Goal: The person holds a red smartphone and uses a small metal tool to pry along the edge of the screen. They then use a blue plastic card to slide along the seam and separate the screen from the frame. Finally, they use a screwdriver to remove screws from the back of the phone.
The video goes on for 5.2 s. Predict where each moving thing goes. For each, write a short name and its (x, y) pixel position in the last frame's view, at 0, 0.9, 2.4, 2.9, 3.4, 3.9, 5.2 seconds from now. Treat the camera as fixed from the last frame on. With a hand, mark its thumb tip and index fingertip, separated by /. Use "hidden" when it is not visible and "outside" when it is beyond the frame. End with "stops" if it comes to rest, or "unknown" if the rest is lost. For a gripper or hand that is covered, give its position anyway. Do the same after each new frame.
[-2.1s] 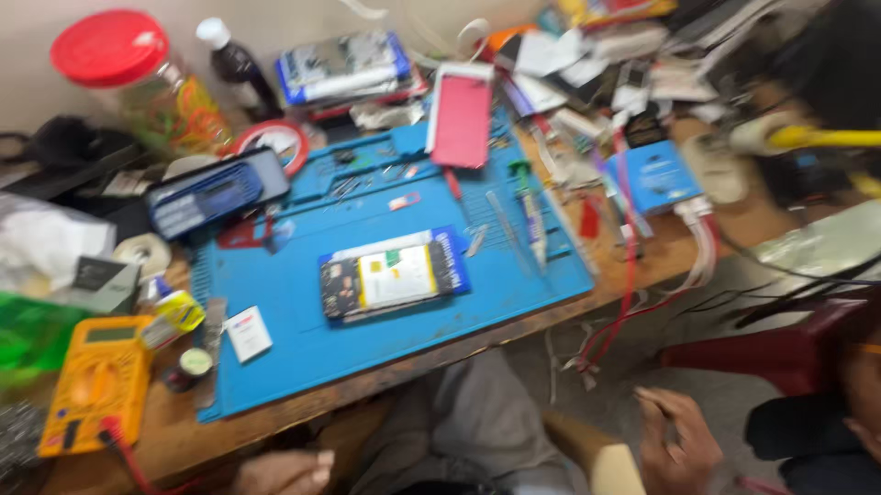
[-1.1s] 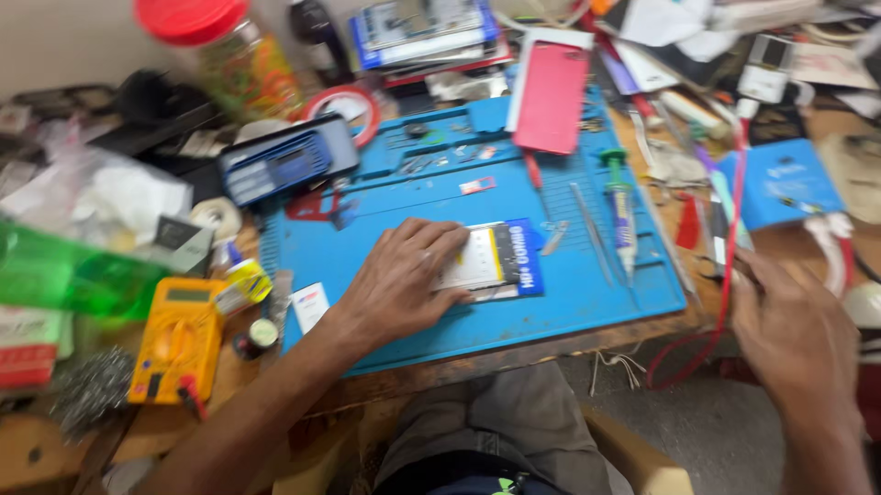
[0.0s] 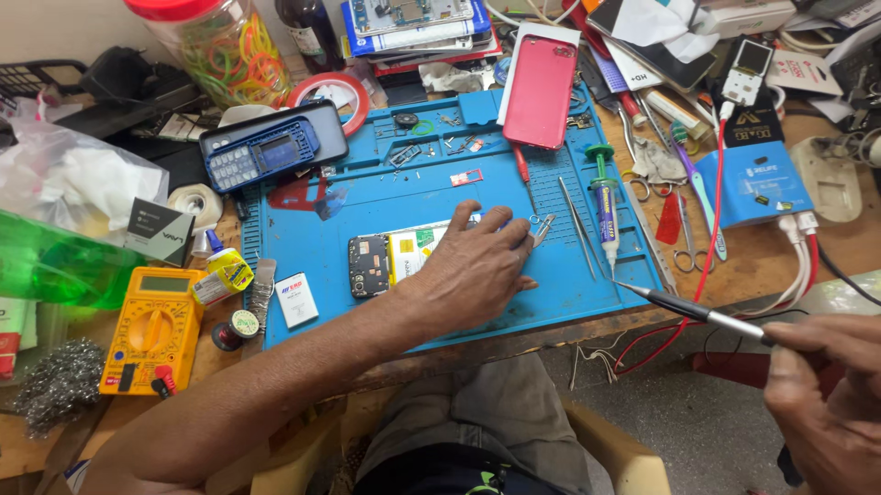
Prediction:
black and silver precision screwdriver: (723, 320) (670, 310) (551, 238) (530, 245) (522, 227) (517, 213) (530, 222)
opened smartphone with exposed battery: (417, 258) (425, 259) (442, 252) (441, 252) (434, 261) stops
left hand: (528, 287)/(522, 244) (572, 248)/(596, 232) (471, 283)/(482, 240) (472, 281)/(483, 240) (505, 253)/(516, 167) (515, 262)/(529, 185) (490, 248)/(504, 220)
right hand: (784, 366)/(791, 350) (709, 332)/(713, 308) (519, 261)/(574, 201) (501, 262)/(530, 207) (510, 260)/(514, 201) (499, 243)/(503, 183) (507, 254)/(532, 177)

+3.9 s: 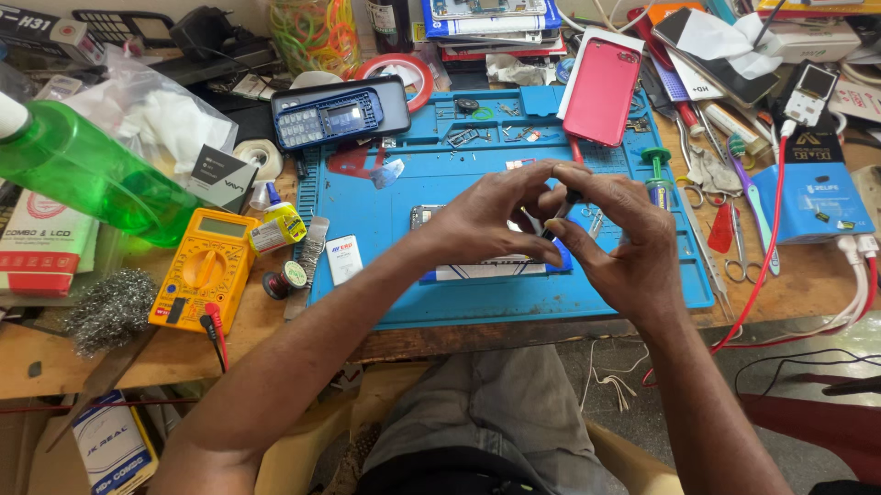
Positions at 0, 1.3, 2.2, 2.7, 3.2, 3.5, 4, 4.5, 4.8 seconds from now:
black and silver precision screwdriver: (564, 206) (573, 216) (594, 210) (580, 217) (589, 210) (584, 204) (584, 209) (583, 212) (592, 211)
left hand: (557, 255)/(580, 180) (531, 239)/(550, 212) (523, 278)/(537, 214) (522, 279)/(535, 216) (565, 252)/(579, 181) (574, 248)/(582, 176) (573, 239)/(596, 169) (575, 252)/(575, 195) (537, 223)/(548, 204)
right hand: (546, 231)/(561, 169) (551, 244)/(592, 166) (570, 237)/(623, 156) (553, 240)/(587, 174) (570, 227)/(590, 172) (563, 226)/(584, 168) (560, 229)/(588, 161) (564, 238)/(591, 165) (569, 240)/(619, 151)

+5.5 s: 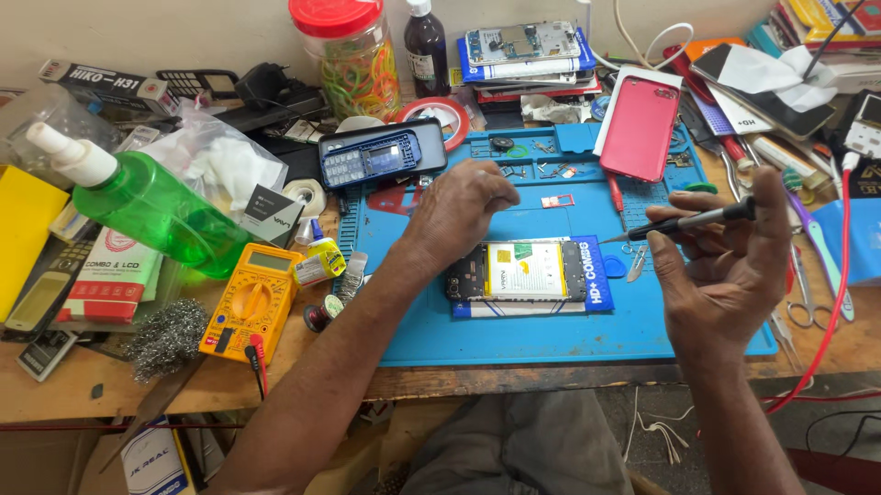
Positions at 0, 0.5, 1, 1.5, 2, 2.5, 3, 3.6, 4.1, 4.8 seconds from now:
black and silver precision screwdriver: (691, 220) (676, 235) (683, 233) (670, 236) (643, 247) (607, 239) (620, 231) (619, 231) (613, 228) (650, 223)
left hand: (513, 205)/(516, 206) (455, 200)/(486, 202) (542, 218)/(541, 212) (547, 231)/(553, 217) (549, 310)/(564, 244) (551, 313)/(561, 248) (611, 269)/(613, 202) (607, 272)/(612, 211) (608, 265)/(614, 208) (578, 280)/(584, 266)
right hand: (656, 243)/(762, 188) (640, 253)/(728, 199) (645, 248)/(744, 197) (645, 246)/(742, 199) (619, 263)/(686, 218) (598, 259)/(623, 196) (611, 238)/(635, 185) (606, 245)/(626, 188) (596, 258)/(627, 186) (623, 243)/(703, 168)

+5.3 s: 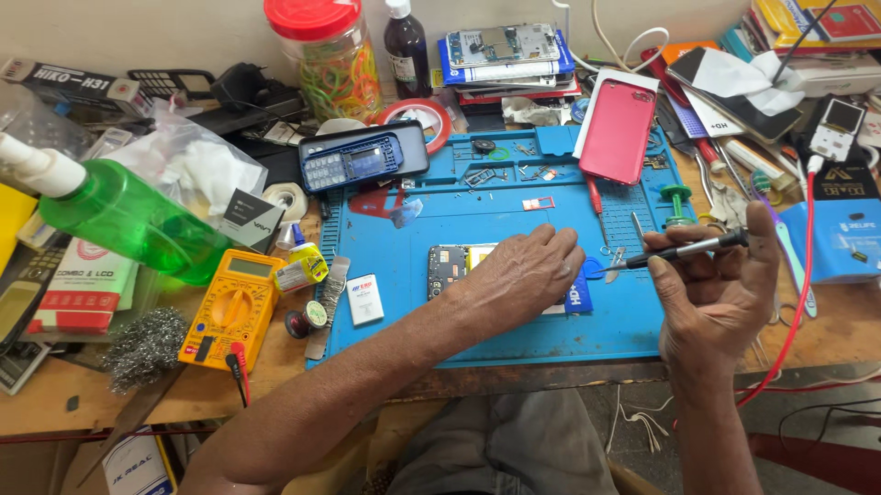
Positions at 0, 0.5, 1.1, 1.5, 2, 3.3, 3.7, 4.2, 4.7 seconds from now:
black and silver precision screwdriver: (691, 249) (677, 249) (629, 246) (618, 251) (595, 250) (610, 238) (594, 234) (614, 236) (670, 221)
left hand: (562, 276)/(560, 265) (492, 211)/(499, 208) (510, 232)/(511, 232) (503, 223)/(513, 220) (516, 229)/(516, 223) (606, 283)/(613, 199) (592, 272)/(612, 205) (552, 262)/(559, 244) (541, 246)/(542, 243)
right hand: (655, 259)/(754, 208) (647, 262)/(738, 213) (605, 262)/(674, 203) (596, 268)/(659, 209) (576, 267)/(606, 206) (593, 249)/(609, 192) (581, 264)/(613, 199) (596, 260)/(641, 190) (636, 237)/(730, 188)

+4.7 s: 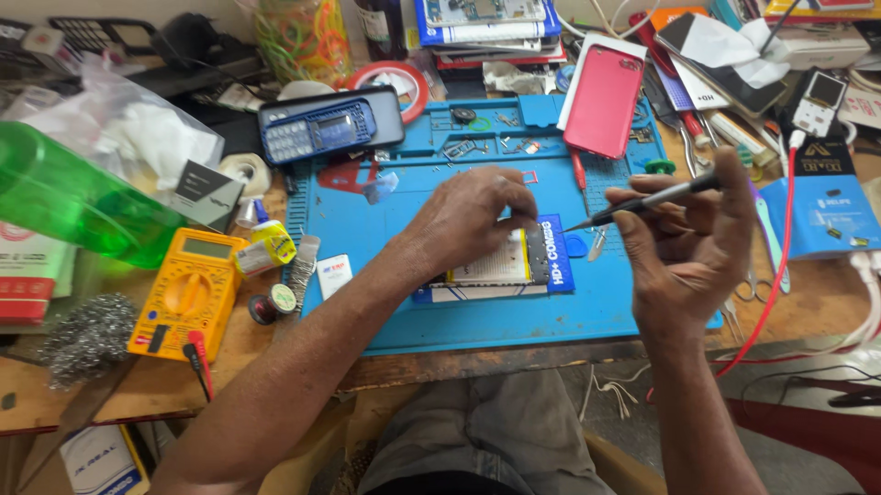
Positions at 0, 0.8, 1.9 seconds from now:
black and silver precision screwdriver: (655, 198) (598, 224) (573, 216)
left hand: (524, 224)/(524, 221) (529, 274)/(526, 227) (559, 249)/(577, 163)
right hand: (620, 214)/(717, 163) (570, 242)/(632, 180) (558, 230)/(577, 174)

